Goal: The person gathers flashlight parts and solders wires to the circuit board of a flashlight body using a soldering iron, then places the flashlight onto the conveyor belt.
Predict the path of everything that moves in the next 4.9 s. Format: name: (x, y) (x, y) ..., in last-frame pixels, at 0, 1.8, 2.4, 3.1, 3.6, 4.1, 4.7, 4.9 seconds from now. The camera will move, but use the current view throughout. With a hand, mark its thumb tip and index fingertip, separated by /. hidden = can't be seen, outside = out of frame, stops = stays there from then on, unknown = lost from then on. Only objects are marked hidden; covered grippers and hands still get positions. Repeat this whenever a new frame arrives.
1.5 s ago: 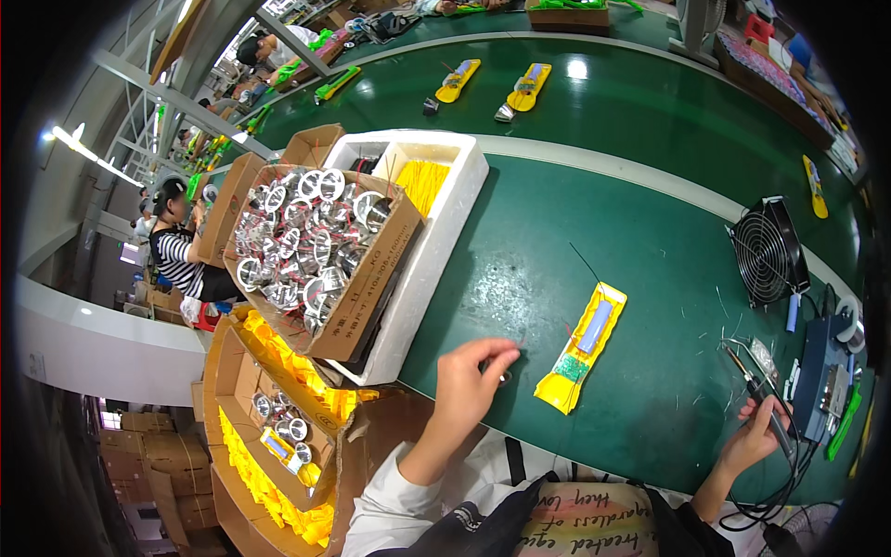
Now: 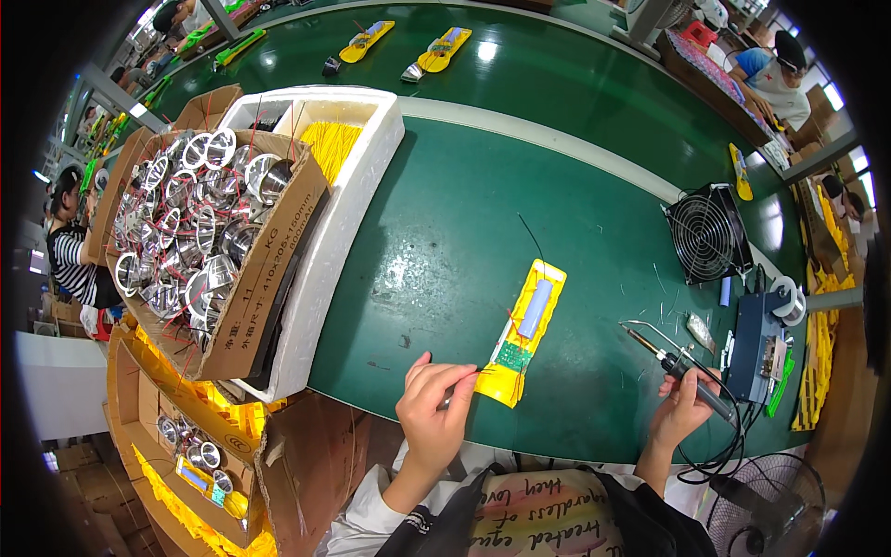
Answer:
soldering iron: (682, 372) (598, 394) (616, 396) (658, 387) (645, 397) (610, 395) stops
silver reflector with wires: (445, 397) (478, 399) (476, 399) (482, 408) (486, 414) stops
left hand: (470, 377)/(468, 369) (501, 384)/(495, 380) (500, 381)/(494, 379) (493, 392)/(491, 382) (500, 393)/(498, 389) stops
right hand: (691, 370)/(695, 372) (604, 397)/(620, 392) (627, 403)/(640, 394) (664, 385)/(674, 387) (657, 401)/(669, 393) (616, 392)/(635, 392) stops

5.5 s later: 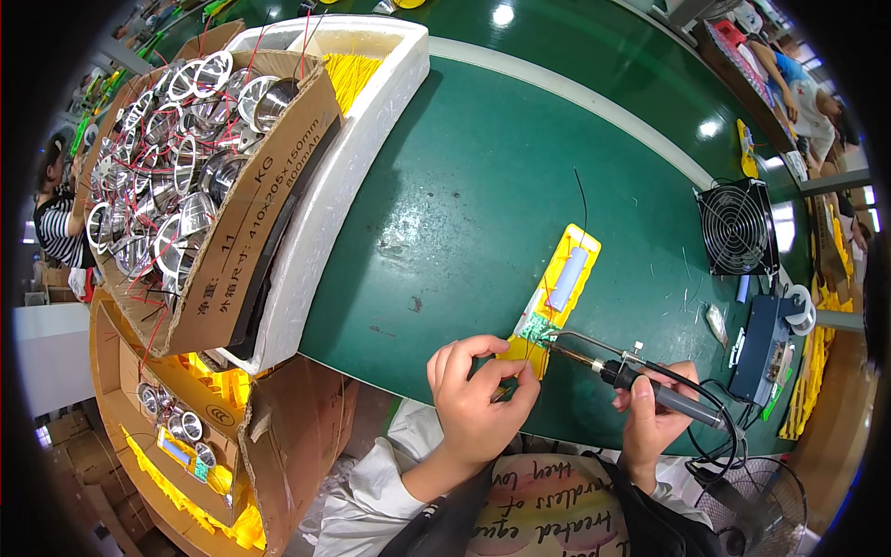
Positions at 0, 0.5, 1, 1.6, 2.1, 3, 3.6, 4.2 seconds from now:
soldering iron: (635, 380) (655, 382) (673, 381) (717, 370) (712, 368) (719, 376) (689, 375) (633, 377)
yellow flashlight body with battery and circuit board: (554, 301) (554, 301) (554, 301) (557, 296) (516, 363) (502, 369) stops
silver reflector with wires: (498, 391) (502, 387) hidden hidden (558, 301) stops
left hand: (517, 370)/(515, 367) (517, 365)/(515, 360) (518, 356)/(516, 350) (532, 343)/(525, 289) (519, 375)/(539, 364) (484, 403)/(498, 378) (511, 395)/(512, 392) (508, 394)/(508, 394)
right hand: (638, 378)/(654, 377) (669, 383)/(677, 382) (685, 378)/(691, 380) (727, 369)/(726, 372) (722, 365)/(722, 367) (729, 380)/(728, 379) (701, 376)/(709, 363) (636, 375)/(654, 365)

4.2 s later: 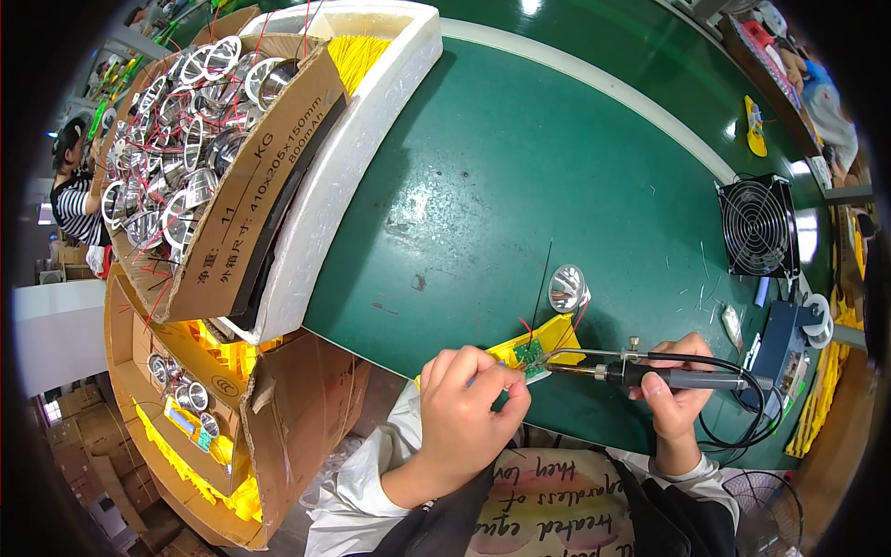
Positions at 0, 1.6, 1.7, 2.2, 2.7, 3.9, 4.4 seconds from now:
soldering iron: (640, 375) (636, 378) (643, 380) (690, 377) (709, 363) (722, 373) (723, 369)
left hand: (510, 381)/(509, 381) (509, 380)/(508, 378) (509, 380)/(508, 378) (510, 381)/(511, 375) (460, 415)/(473, 400) (512, 396)/(509, 392) (510, 395)/(511, 390)
right hand: (644, 373)/(663, 363) (639, 376)/(657, 369) (645, 381)/(664, 372) (701, 377)/(712, 371) (717, 356)/(722, 358) (736, 375)/(738, 371) (735, 372)/(738, 365)

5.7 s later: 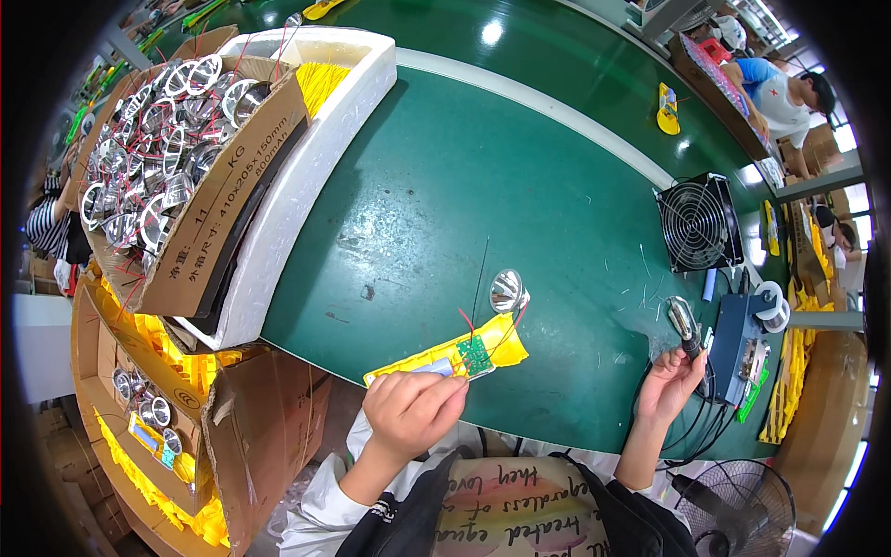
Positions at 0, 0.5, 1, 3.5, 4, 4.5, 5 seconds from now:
soldering iron: (691, 341) (695, 341) (679, 346) hidden (605, 366) (649, 347) (684, 342)
left hand: (456, 385)/(455, 382) (456, 384)/(457, 382) (455, 389)/(453, 387) (460, 387)/(457, 385) (459, 388)/(456, 383) (454, 389)/(453, 384) (423, 385)/(414, 351)

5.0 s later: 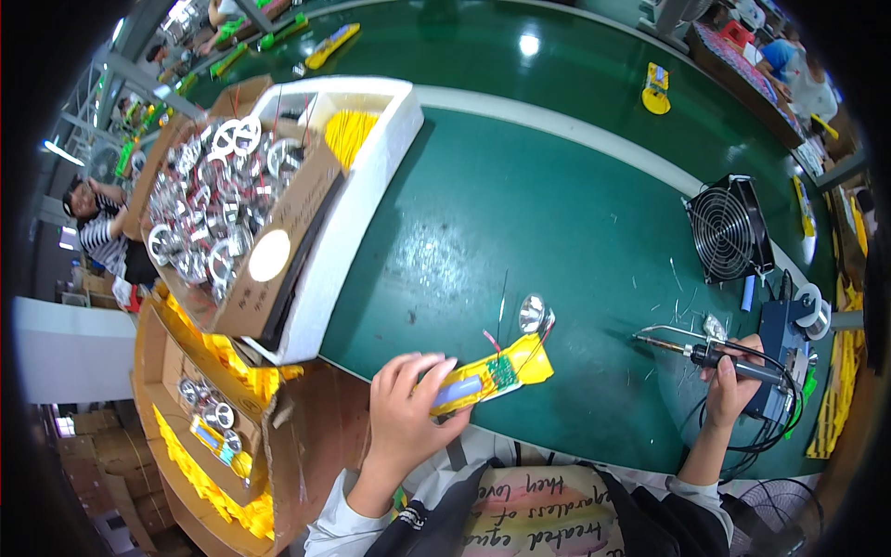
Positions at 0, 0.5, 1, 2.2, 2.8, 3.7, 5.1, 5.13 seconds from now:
yellow flashlight body with battery and circuit board: (482, 380) (505, 38) (485, 47) stops
silver reflector with wires: (535, 315) (538, 35) (483, 21) stops
bunch of silver reflectors with wires: hidden hidden hidden (288, 169) (286, 169) (413, 282) (401, 268) (401, 268)
left hand: (459, 399)/(449, 369) (511, 58)/(480, 48) (622, 93)/(607, 84) (294, 175)/(264, 153) (271, 159)/(263, 159) (404, 238)/(397, 233) (478, 263)/(478, 257) (476, 276)/(478, 269)
right hand: (723, 358)/(728, 350) (708, 369)/(712, 365) (717, 357)/(723, 354) (721, 336)/(722, 338) (708, 335)/(715, 337) (715, 336)/(716, 336) (710, 351)/(715, 356) (711, 353)/(716, 357)

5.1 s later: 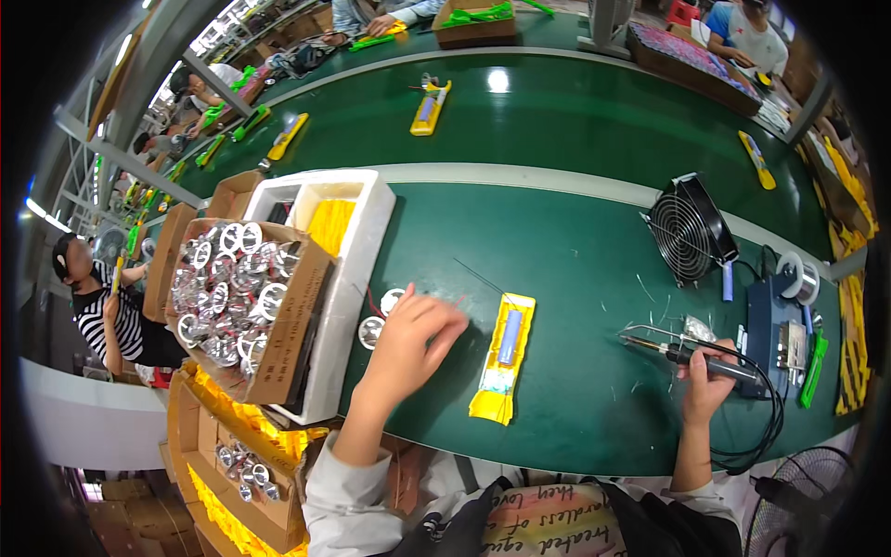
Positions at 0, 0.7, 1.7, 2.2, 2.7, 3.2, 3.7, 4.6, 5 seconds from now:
soldering iron: (689, 356) (687, 357) (699, 339) (698, 338) (700, 337) (701, 343) (704, 334) stops
left hand: (457, 326)/(457, 321) (478, 412)/(474, 408) (484, 414)/(479, 414) stops
right hand: (696, 350)/(703, 352) (699, 354)/(704, 349) (713, 336)/(714, 326) (713, 337)/(708, 331) (718, 331)/(706, 336) (721, 337)/(715, 334) (721, 332)/(711, 332) stops

